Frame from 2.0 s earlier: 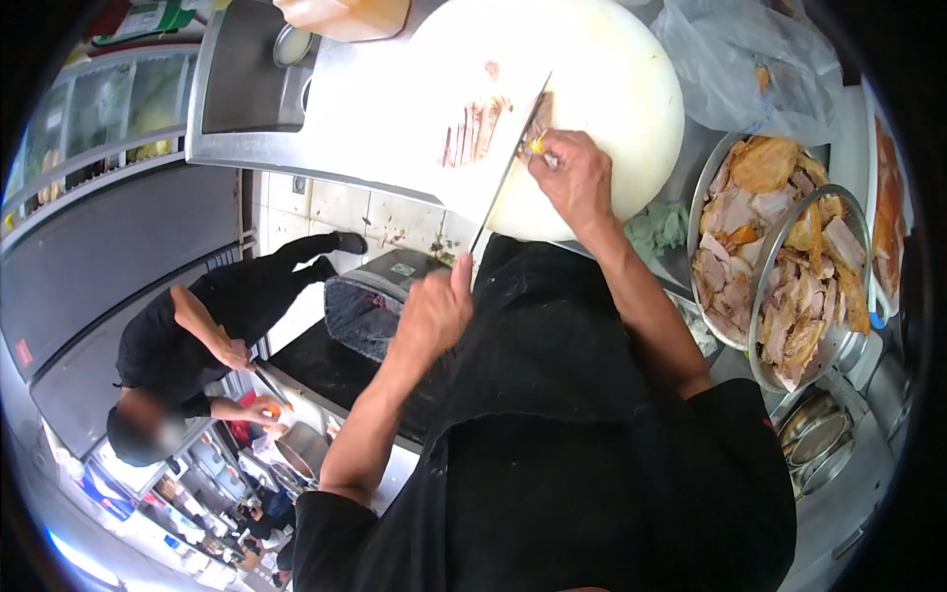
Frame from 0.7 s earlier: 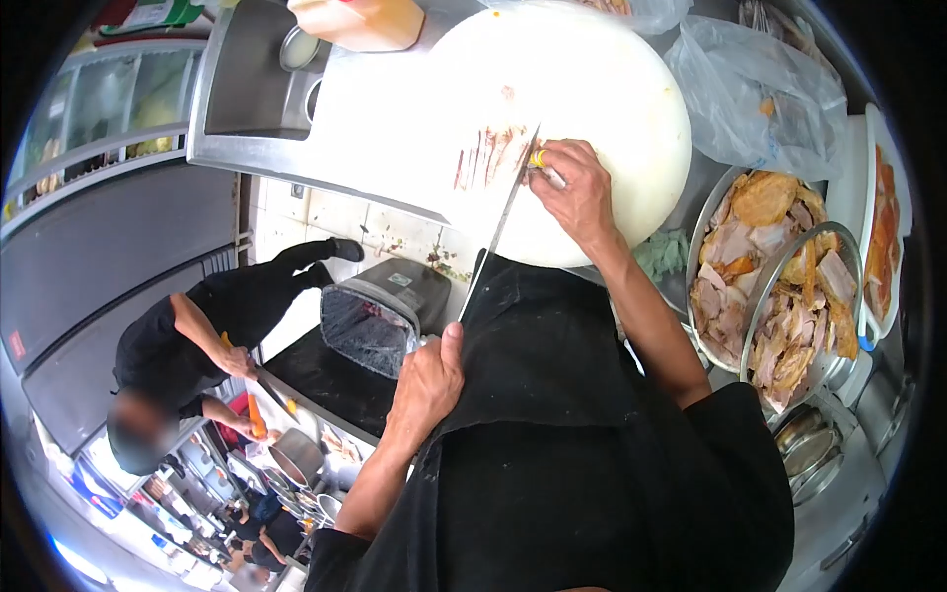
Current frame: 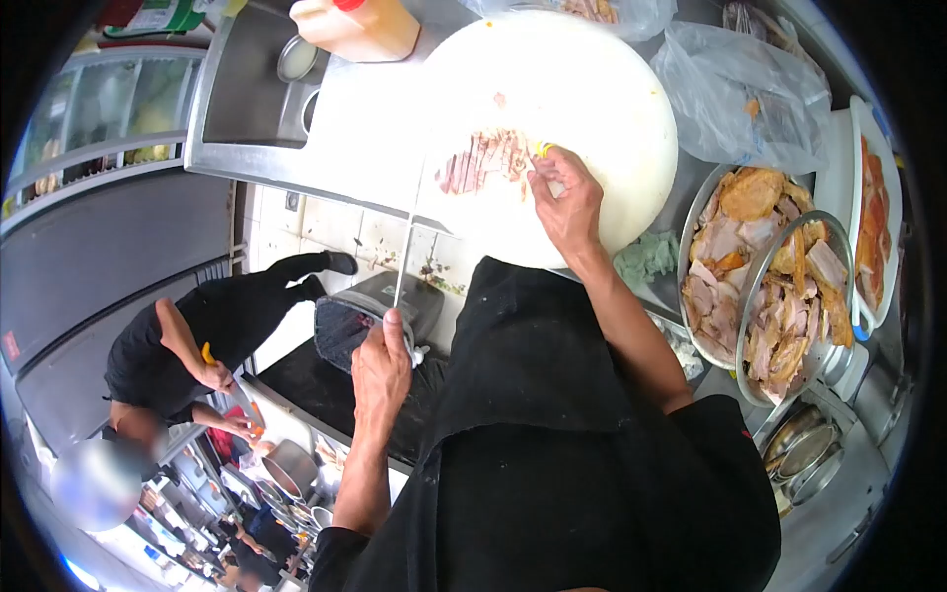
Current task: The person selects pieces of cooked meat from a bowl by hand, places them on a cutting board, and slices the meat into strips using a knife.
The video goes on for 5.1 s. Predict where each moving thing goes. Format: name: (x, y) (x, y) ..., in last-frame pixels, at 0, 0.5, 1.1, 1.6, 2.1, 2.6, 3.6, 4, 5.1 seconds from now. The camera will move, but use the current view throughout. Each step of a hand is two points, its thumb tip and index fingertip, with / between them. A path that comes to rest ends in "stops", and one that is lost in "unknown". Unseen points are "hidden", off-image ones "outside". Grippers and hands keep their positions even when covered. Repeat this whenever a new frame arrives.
long knife with yellow handle: (405, 255) (425, 264) (451, 256) (527, 135) (455, 72) (412, 202) (454, 231) (450, 241) (424, 243)
bunch of sliced meat strips: (488, 160) (498, 156) (483, 152) (587, 20) outside outside stops
golden-brown piece of meat: hidden hidden hidden hidden hidden hidden hidden (833, 322) (516, 204)
left hand: (394, 310)/(398, 340) (392, 294)/(413, 345) (418, 282)/(430, 336) (492, 143)/(488, 221) (416, 109)/(429, 180) (378, 252)/(398, 307) (404, 265)/(386, 306) (397, 289)/(389, 324) (390, 297)/(396, 332)
right hand: (534, 172)/(544, 147) (484, 132)/(503, 91) (478, 154)/(482, 132) (593, 29)/(601, 14) outside (559, 123)/(558, 117) (784, 349)/(816, 344) (787, 340)/(830, 306) (543, 231)/(544, 195)

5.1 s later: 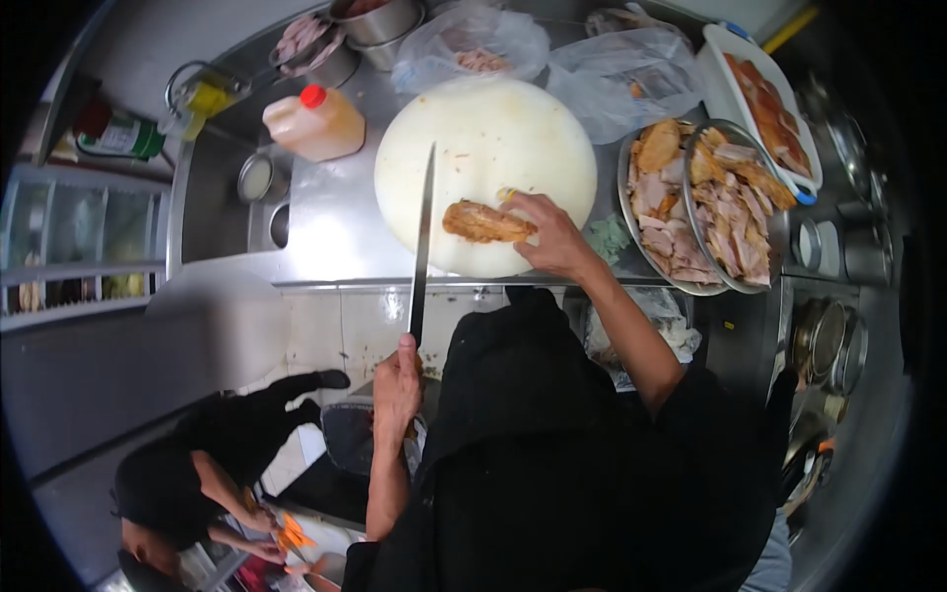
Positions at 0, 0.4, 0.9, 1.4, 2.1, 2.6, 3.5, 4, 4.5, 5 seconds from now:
long knife with yellow handle: (420, 281) (450, 278) (456, 287) (383, 301) (394, 295) (419, 268) (411, 279) (435, 276) (419, 227) (476, 267)
golden-brown piece of meat: (485, 223) (482, 220) (484, 206) (464, 213) (579, 50) hidden hidden hidden hidden hidden
long piece of meat with browned edge: (764, 182) (764, 182) (764, 182) (764, 182) (764, 182) (764, 182) (613, 146) (473, 219) stops
left hand: (404, 335)/(416, 374) (430, 332)/(426, 371) (437, 333)/(433, 376) (378, 346)/(405, 389) (386, 331)/(413, 372) (399, 304)/(411, 354) (392, 323)/(410, 366) (419, 330)/(425, 365) (421, 317)/(426, 346) (468, 325)/(458, 335)
right hand: (513, 238)/(504, 208) (506, 231)/(513, 197) (508, 209)/(512, 163) (478, 216)/(462, 179) (574, 58)/(587, 39) (744, 135)/(755, 105) (628, 177)/(622, 161) (503, 235)/(509, 208) (509, 234)/(516, 211) (518, 242)/(528, 213)

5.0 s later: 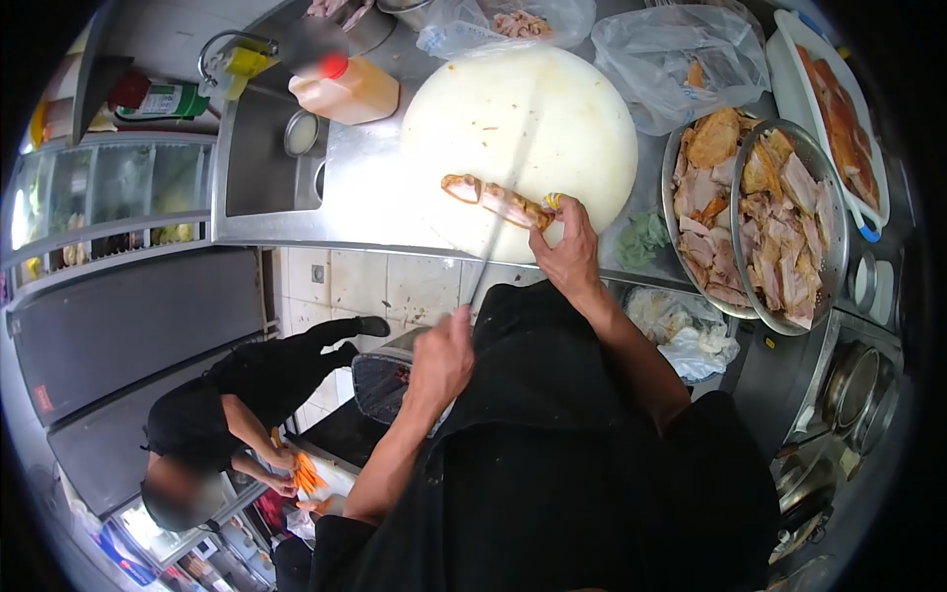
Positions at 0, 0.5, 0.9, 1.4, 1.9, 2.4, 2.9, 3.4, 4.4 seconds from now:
long knife with yellow handle: (485, 255) (429, 257) (403, 292) (397, 281) (400, 265) (425, 255) (417, 258) (428, 276) (457, 287)
long piece of meat with browned edge: (499, 200) (488, 196) (529, 143) hidden hidden hidden hidden hidden hidden
flat chunk of pale meat: hidden hidden hidden hidden hidden (827, 212) (842, 175) (499, 178) (485, 195)
left hand: (467, 315)/(462, 320) (407, 319)/(421, 361) (388, 333)/(416, 372) (383, 331)/(411, 368) (393, 312)/(411, 336) (405, 297)/(419, 334) (397, 303)/(412, 345) (413, 324)/(431, 357) (443, 338)/(443, 375)
right hand: (539, 229)/(552, 200) (495, 216)/(512, 166) (519, 143)/(529, 127) (540, 80)/(554, 44) (623, 46)/(624, 23) (819, 235)/(830, 196) (853, 191)/(876, 163) (518, 193)/(512, 150) (486, 202)/(480, 181)

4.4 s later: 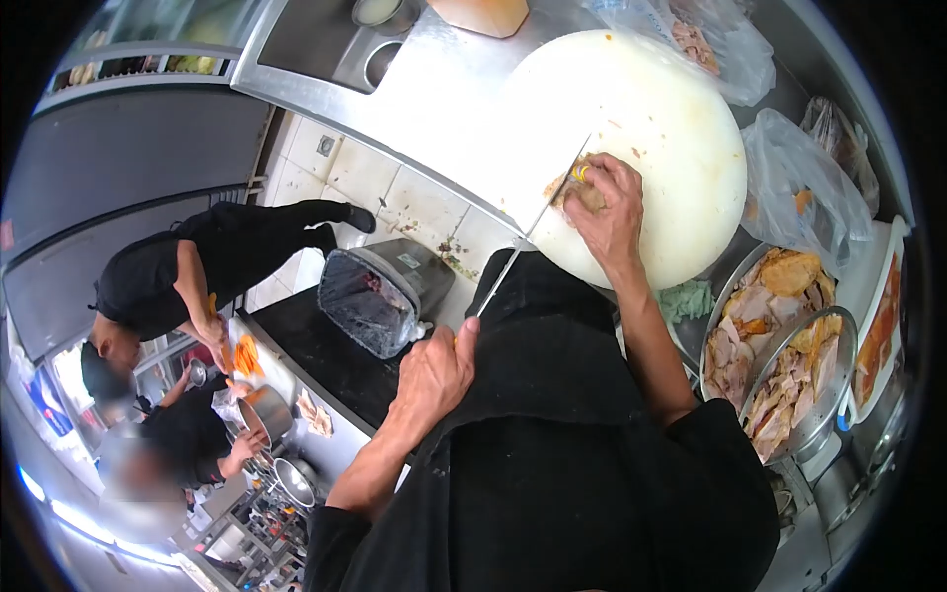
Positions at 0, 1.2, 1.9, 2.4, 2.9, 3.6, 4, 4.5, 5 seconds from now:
long knife with yellow handle: (505, 271) (492, 304) (510, 295) (521, 266) (480, 242) (476, 242) (477, 269) (474, 261) (487, 252)
flat chunk of pale meat: (577, 189) (585, 187) (587, 191) (588, 188) (576, 187) (555, 186) stops
left hand: (470, 322)/(449, 352) (465, 350)/(443, 380) (486, 343)/(461, 370) (504, 300)/(500, 329) (450, 300)/(445, 336) (449, 297)/(449, 335) (445, 325)/(439, 361) (443, 317)/(437, 353) (454, 305)/(442, 343)
right hand: (574, 196)/(581, 173) (577, 191)/(587, 170) (586, 194)/(590, 171) (586, 187)/(596, 167) (578, 181)/(589, 161) (550, 176)/(545, 157) (548, 162)/(556, 141) stops

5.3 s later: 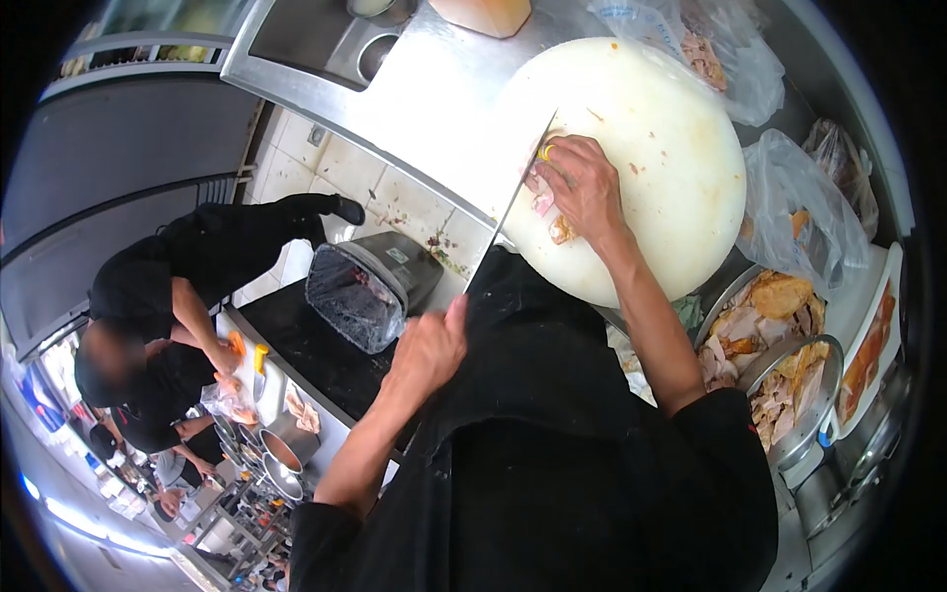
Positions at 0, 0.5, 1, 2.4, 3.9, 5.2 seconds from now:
long knife with yellow handle: (490, 247) (484, 287) (492, 263) (500, 274) (483, 267) (508, 280)
flat chunk of pale meat: (550, 200) (564, 210) (582, 210) (585, 237) (571, 251) (578, 213)
left hand: (458, 300)/(441, 330) (442, 340)/(426, 371) (455, 315)/(440, 344) (467, 328)/(443, 352) (441, 313)/(427, 346) (466, 328)/(447, 355)
right hand: (545, 169)/(548, 152) (565, 199)/(568, 189) (591, 217)/(600, 201) (607, 192)/(614, 176) (559, 209)/(552, 203) (580, 234)/(589, 205)

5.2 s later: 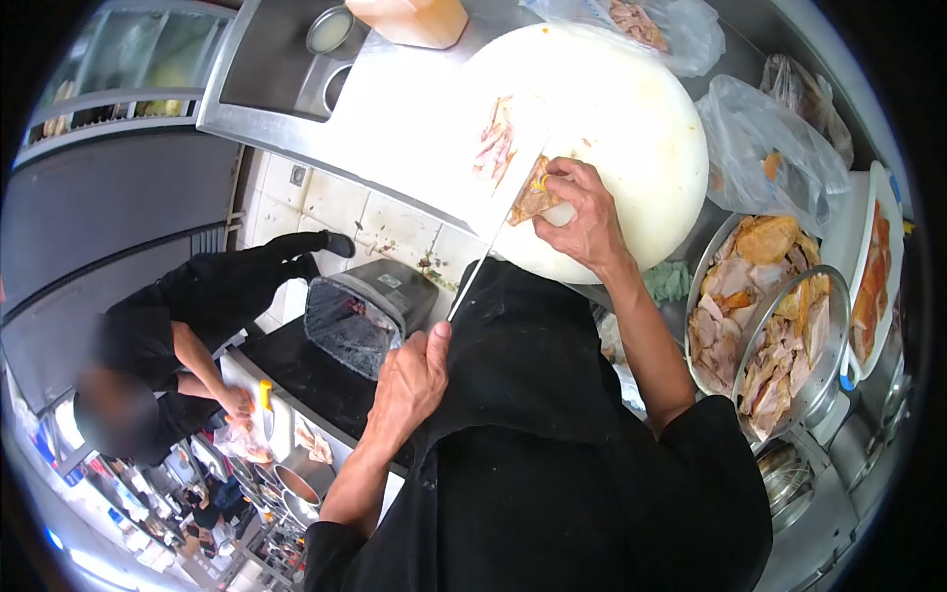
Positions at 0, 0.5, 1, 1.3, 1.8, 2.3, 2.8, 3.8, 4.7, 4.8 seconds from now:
long knife with yellow handle: (478, 271) (493, 253) (496, 238) (454, 241) (445, 287) (453, 291) (448, 270) (460, 245) (487, 272) (504, 235)
flat chunk of pale meat: (536, 194) (545, 180) (551, 222) (541, 236) (541, 236) (541, 236) (541, 236) (556, 222) (545, 196) (539, 205)
left hand: (441, 323)/(430, 355) (458, 301)/(447, 335) (461, 278)/(452, 324) (420, 298)/(419, 338) (428, 316)/(430, 361) (447, 324)/(437, 350) (427, 308)/(427, 344) (429, 296)/(421, 333) (463, 320)/(446, 350) (470, 283)/(456, 319)
right hand: (543, 215)/(546, 184) (547, 202)/(553, 172) (551, 219)/(561, 206) (535, 191)/(533, 171) (521, 188)/(512, 171) (525, 194)/(522, 165) (517, 192)/(518, 176) (564, 218)/(574, 193) (551, 209)/(549, 181) (550, 219)/(548, 192)

